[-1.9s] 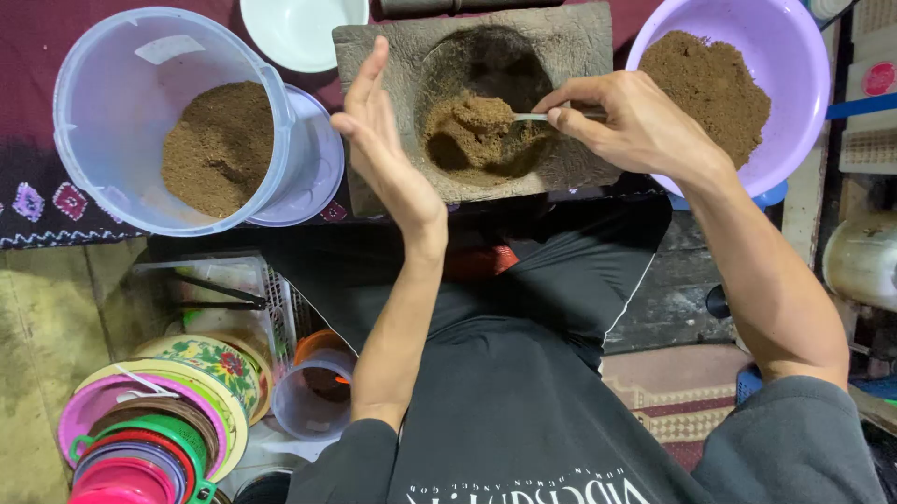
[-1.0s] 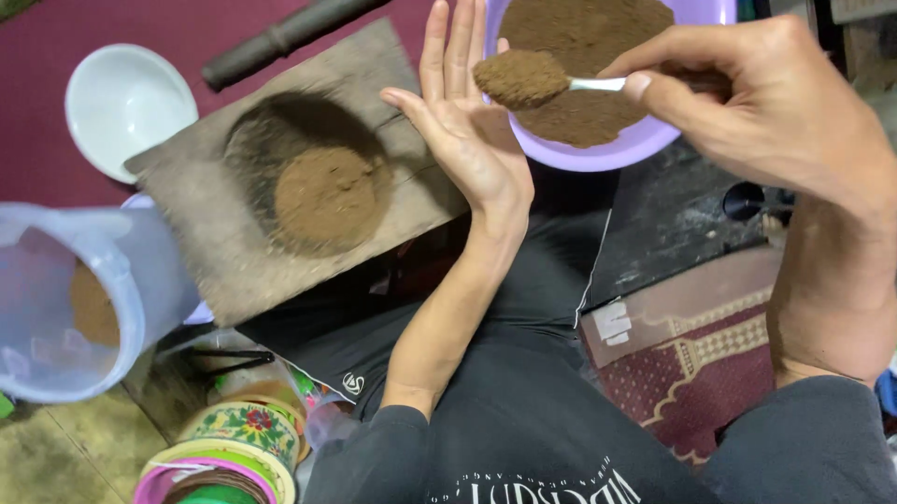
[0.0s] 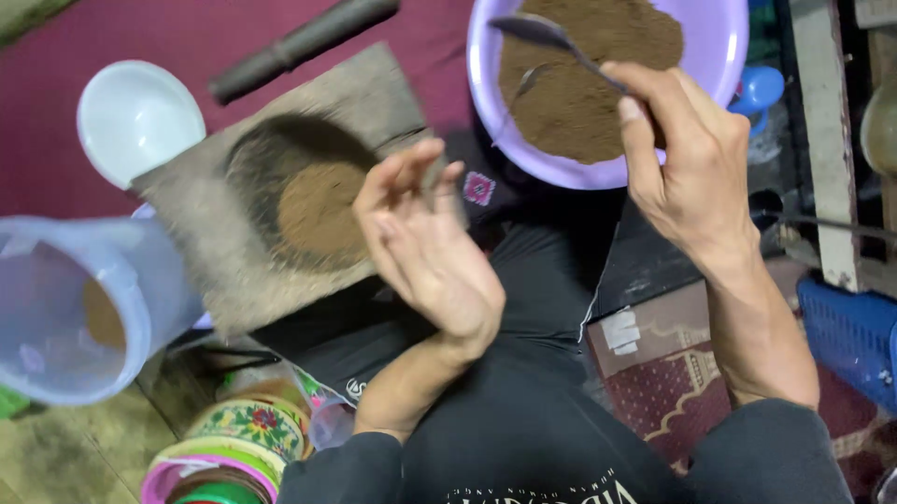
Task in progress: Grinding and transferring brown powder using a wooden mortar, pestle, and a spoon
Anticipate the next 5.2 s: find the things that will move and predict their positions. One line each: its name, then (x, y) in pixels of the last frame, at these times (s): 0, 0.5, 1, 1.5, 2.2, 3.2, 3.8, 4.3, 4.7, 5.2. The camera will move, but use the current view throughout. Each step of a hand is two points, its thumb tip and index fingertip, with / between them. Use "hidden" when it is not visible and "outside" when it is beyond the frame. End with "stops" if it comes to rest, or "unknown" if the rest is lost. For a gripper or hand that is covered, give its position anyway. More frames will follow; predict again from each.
metal spoon: (582, 59) (275, 184) (281, 196) (297, 180) (369, 180) (359, 211) (365, 197) (374, 187) (346, 202) (337, 205)
left hand: (382, 225)/(394, 168) (155, 277)/(168, 227) (161, 270)/(178, 228) (182, 262)/(184, 226) (186, 259)/(183, 228) (179, 265)/(174, 230) (182, 256)/(178, 224) (189, 253)/(180, 225) (111, 317)/(165, 235) (81, 313)/(113, 214)
right hand: (632, 97)/(609, 74) (306, 187)/(288, 174) (312, 204)/(285, 182) (296, 178)/(288, 157) (388, 176)/(416, 175) (359, 189)/(409, 199) (373, 212)/(407, 218) (382, 182)/(392, 168) (355, 202)/(363, 185) (349, 209)/(360, 189)

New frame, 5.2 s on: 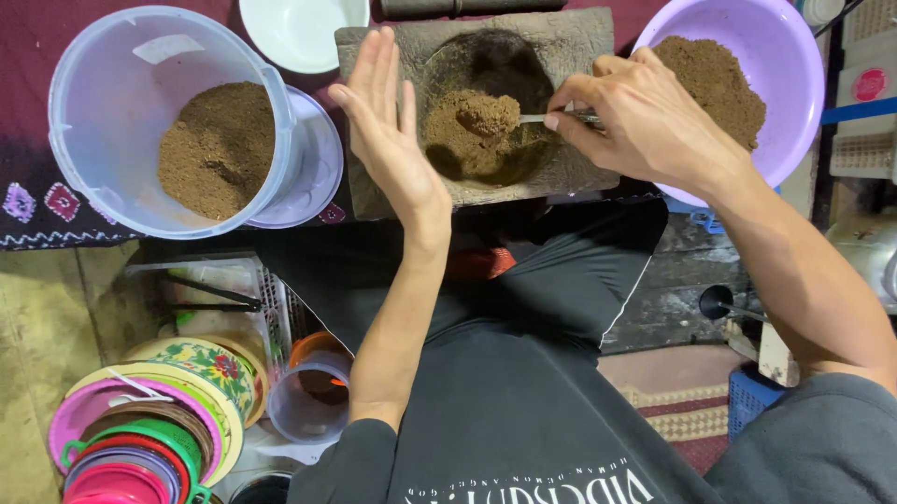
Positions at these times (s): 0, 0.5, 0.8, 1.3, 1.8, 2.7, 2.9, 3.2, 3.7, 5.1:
metal spoon: (534, 118) (614, 94) (749, 84) (799, 56) (843, 53) (489, 148) (462, 87) (499, 96) (500, 56) (525, 117)
left hand: (333, 101)/(372, 35) (430, 68)/outside (562, 36)/outside (689, 47)/(691, 29) (723, 40)/(734, 5) (394, 82)/(405, 58) (389, 85)/(403, 58) (385, 86)/(400, 62) (395, 84)/(406, 63) (331, 96)/(373, 27)
right hand: (553, 121)/(558, 111) (634, 98)/(644, 81) (773, 87)/(786, 89) (812, 122)/(815, 75) (863, 94)/(858, 69) (514, 156)/(494, 148) (489, 94)/(460, 76) (532, 98)/(500, 88) (551, 64)/(512, 47) (553, 115)/(533, 113)

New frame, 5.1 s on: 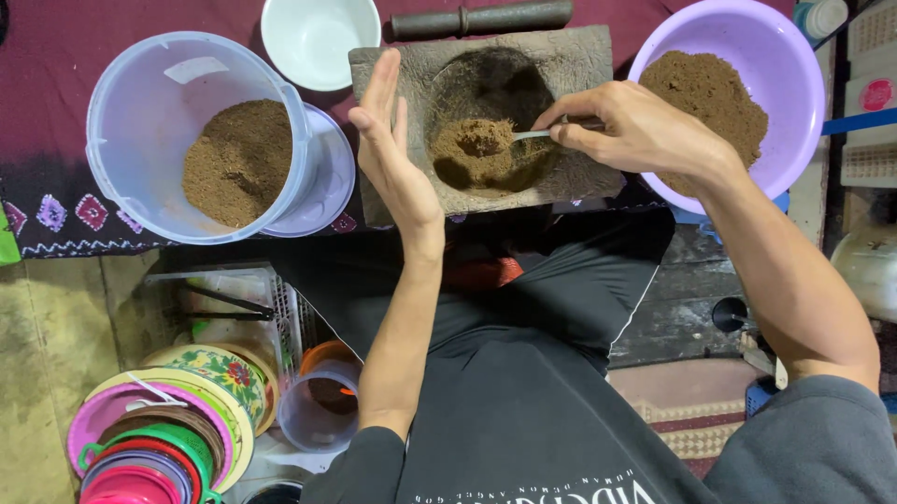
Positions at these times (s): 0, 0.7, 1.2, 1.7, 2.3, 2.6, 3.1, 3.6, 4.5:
metal spoon: (530, 134) (573, 111) (734, 96) (805, 65) (808, 68) (577, 101) (485, 158) (505, 138) (527, 142)
left hand: (352, 120)/(390, 56) (399, 120)/(438, 49) (566, 75)/(640, 9) (671, 65)/(679, 48) (625, 87)/(649, 35) (482, 84)/(473, 60) (402, 106)/(411, 82) stops
right hand: (556, 133)/(538, 131) (608, 106)/(583, 106) (780, 99)/(751, 100) (822, 109)/(812, 79) (831, 106)/(821, 80) (624, 128)/(606, 99) (505, 163)/(500, 163) (539, 146)/(524, 135) (541, 145)/(531, 144)

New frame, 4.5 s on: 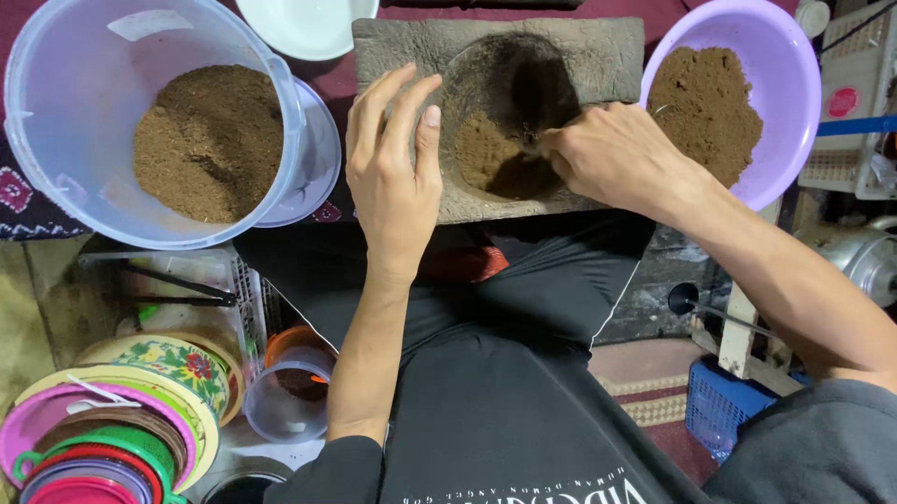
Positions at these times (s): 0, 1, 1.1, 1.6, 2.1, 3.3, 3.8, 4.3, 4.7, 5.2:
metal spoon: (540, 140) (574, 126) (580, 126) (696, 133) (827, 115) (499, 112) (502, 114) (482, 152) (525, 111) (553, 134)
left hand: (427, 110)/(436, 80) (404, 131)/(441, 47) (403, 121)/(456, 49) (535, 83)/(617, 25) (710, 79)/(708, 61) (449, 115)/(438, 88) (415, 110)/(423, 81) (420, 112)/(421, 84) (426, 111)/(419, 84) (430, 111)/(420, 82)
right hand: (556, 145)/(542, 142) (610, 121)/(596, 125) (616, 121)/(600, 125) (741, 139)/(712, 142) (844, 142)/(828, 121) (524, 104)/(526, 109) (517, 125)/(512, 117) (515, 173)/(497, 169) (536, 120)/(526, 104) (581, 131)/(598, 154)

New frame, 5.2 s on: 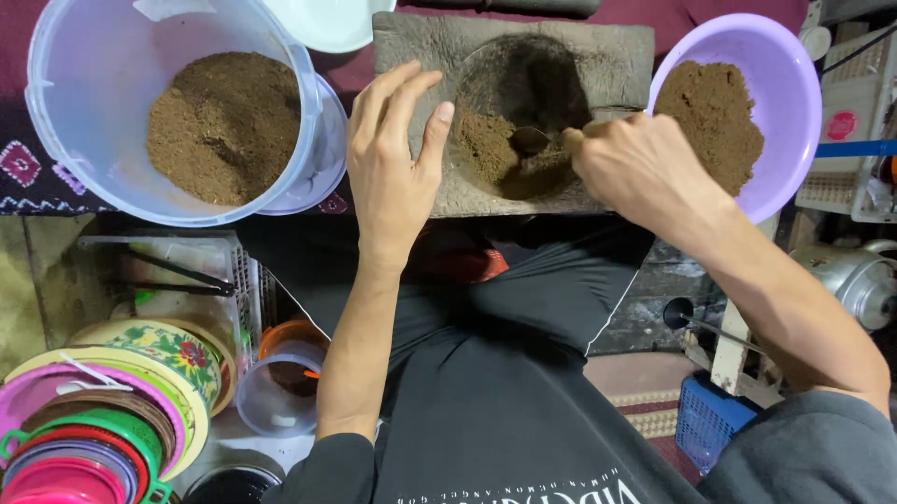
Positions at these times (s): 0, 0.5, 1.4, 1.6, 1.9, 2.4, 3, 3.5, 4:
metal spoon: (561, 137) (567, 141) (562, 116) (539, 123) (524, 116) (533, 94) (521, 99) (518, 121) (507, 128)
right hand: (588, 135)/(604, 159) (594, 142)/(620, 170) (583, 107)/(598, 115) (577, 116)/(550, 109) (557, 112)/(537, 109) (552, 85)/(551, 74) (535, 92)/(529, 81) (529, 130)/(527, 110) (509, 135)/(507, 114)

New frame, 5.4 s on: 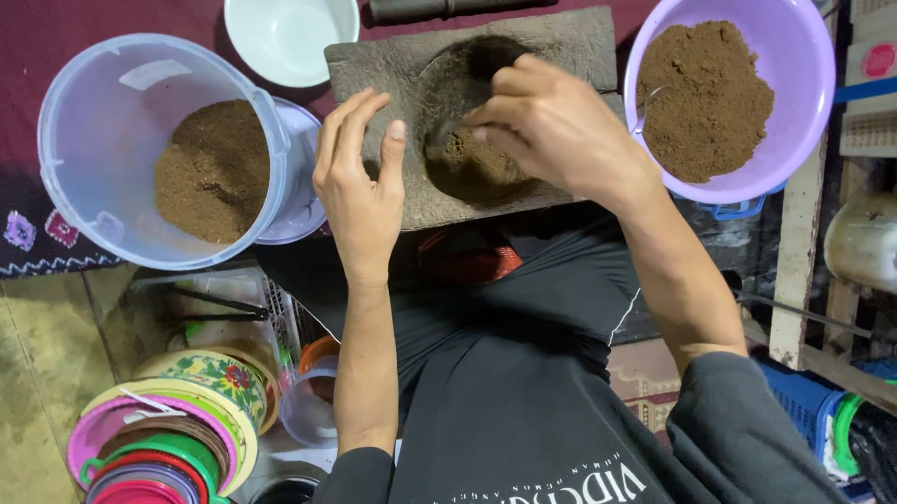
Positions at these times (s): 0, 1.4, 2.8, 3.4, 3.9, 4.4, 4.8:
metal spoon: (468, 127) (511, 150) (705, 100) (825, 63) (810, 79) (548, 94) (517, 106)
left hand: (393, 121)/(388, 100) (397, 126)/(390, 102) (535, 72)/(604, 3) (709, 49)/(695, 32) (724, 84)/(725, 65) (421, 113)/(410, 90) (404, 114)/(394, 92)
right hand: (474, 133)/(469, 122) (530, 141)/(535, 152) (751, 91)/(780, 135) (835, 94)/(830, 95) (837, 114)/(821, 104) (581, 105)/(568, 93) (553, 106)/(533, 85)

